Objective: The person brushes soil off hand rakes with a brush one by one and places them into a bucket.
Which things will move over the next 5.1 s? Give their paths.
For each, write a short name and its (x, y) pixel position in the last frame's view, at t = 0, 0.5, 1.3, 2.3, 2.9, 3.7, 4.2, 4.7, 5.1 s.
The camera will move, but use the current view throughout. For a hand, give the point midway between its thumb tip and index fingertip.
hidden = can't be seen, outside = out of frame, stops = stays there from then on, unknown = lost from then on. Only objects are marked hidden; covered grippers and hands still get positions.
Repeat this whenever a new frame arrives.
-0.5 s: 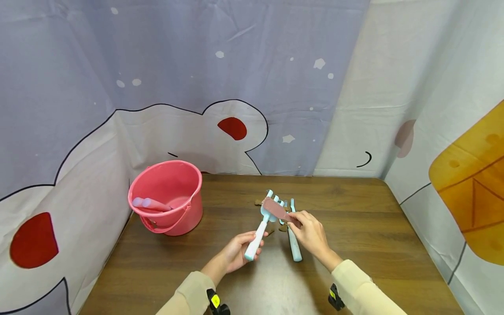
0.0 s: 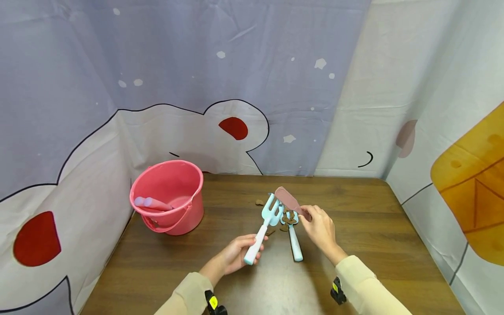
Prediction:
light blue hand rake with white handle: (263, 228) (259, 227) (251, 217) (227, 192) (201, 174) (169, 177) (165, 183) (169, 189) (173, 194)
pink brush: (293, 204) (299, 204) (302, 213) (300, 216) stops
left hand: (262, 238) (257, 238) (246, 228) (216, 199) (189, 183) (157, 187) (153, 193) (159, 191) (167, 194)
right hand: (299, 212) (305, 212) (308, 218) (307, 221) stops

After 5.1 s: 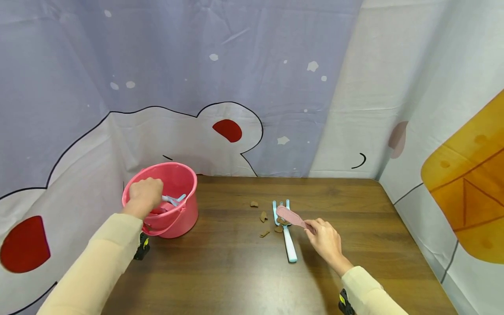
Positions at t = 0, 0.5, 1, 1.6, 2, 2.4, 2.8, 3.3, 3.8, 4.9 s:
light blue hand rake with white handle: (287, 232) (287, 232) (287, 232) (287, 232) (287, 232) (287, 232) (287, 232) (287, 232) (284, 231) (276, 227)
pink brush: (296, 219) (297, 218) (299, 217) (304, 215) (309, 213) (311, 214) (313, 215) (315, 216) (316, 216) (299, 220)
left hand: (160, 197) (157, 194) (172, 187) (215, 191) (243, 206) (264, 219) (279, 230) (290, 239) (281, 239) (269, 237)
right hand: (304, 225) (305, 225) (308, 223) (313, 222) (316, 220) (320, 220) (322, 222) (324, 223) (324, 224) (308, 226)

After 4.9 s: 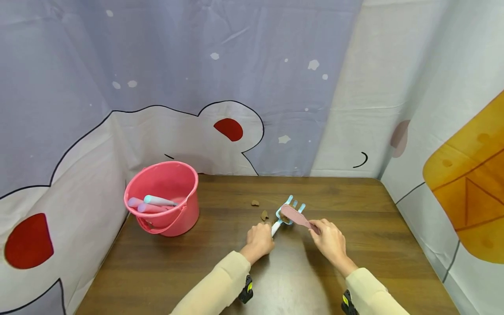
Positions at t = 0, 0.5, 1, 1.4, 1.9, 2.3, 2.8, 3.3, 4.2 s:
light blue hand rake with white handle: (276, 226) (275, 226) (266, 225) (262, 225) (255, 225) (247, 224) (248, 223) (256, 227) (246, 224)
pink brush: (300, 219) (287, 221) (283, 219) (282, 219) (290, 218) (296, 221) (293, 219) (278, 220) (288, 216)
left hand: (269, 236) (266, 235) (257, 233) (253, 234) (247, 235) (240, 233) (241, 233) (247, 237) (239, 235)
right hand: (309, 225) (296, 227) (293, 225) (293, 224) (299, 225) (305, 227) (301, 225) (287, 224) (298, 220)

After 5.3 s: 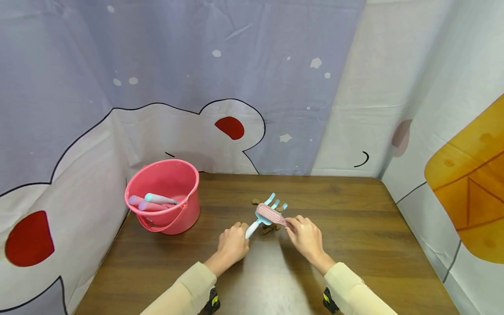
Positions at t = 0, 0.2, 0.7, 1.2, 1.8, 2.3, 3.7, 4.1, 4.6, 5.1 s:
pink brush: (276, 217) (281, 216) (285, 213) (297, 206) (301, 205) (300, 203) (276, 214) (279, 210) (286, 203) (294, 201)
left hand: (247, 234) (247, 235) (246, 234) (243, 238) (249, 234) (256, 232) (261, 229) stops
right hand: (286, 223) (290, 221) (295, 216) (306, 211) (309, 212) (307, 211) (283, 219) (287, 216) (293, 209) (299, 209)

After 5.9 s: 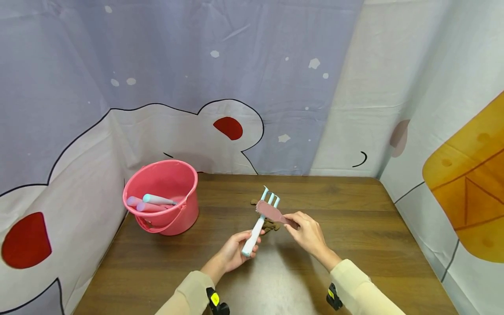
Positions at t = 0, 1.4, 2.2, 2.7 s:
light blue hand rake with white handle: (259, 223) (256, 222) (249, 209) (243, 204)
pink brush: (276, 215) (293, 201) (295, 206) (296, 208)
left hand: (258, 232) (254, 233) (242, 221) (231, 210)
right hand: (284, 220) (301, 209) (303, 213) (304, 214)

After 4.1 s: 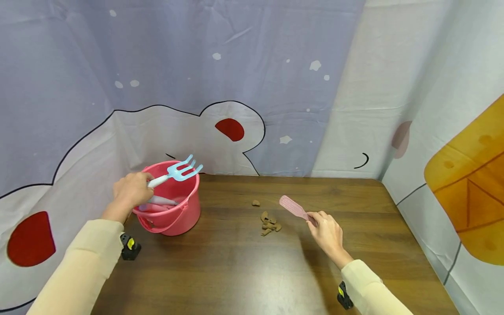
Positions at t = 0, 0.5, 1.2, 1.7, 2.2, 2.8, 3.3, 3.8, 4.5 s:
light blue hand rake with white handle: (165, 178) (156, 183) (164, 193) (167, 195) stops
pink brush: (298, 210) (299, 210) (302, 211) (301, 212) (303, 212) (305, 210) (311, 213) (319, 214) (321, 218)
left hand: (153, 185) (144, 193) (157, 193) (157, 189) (163, 183) (190, 190) (208, 198) (220, 204) (226, 205)
right hand: (306, 217) (307, 218) (310, 219) (310, 220) (310, 220) (314, 218) (318, 222) (321, 221) (323, 224)

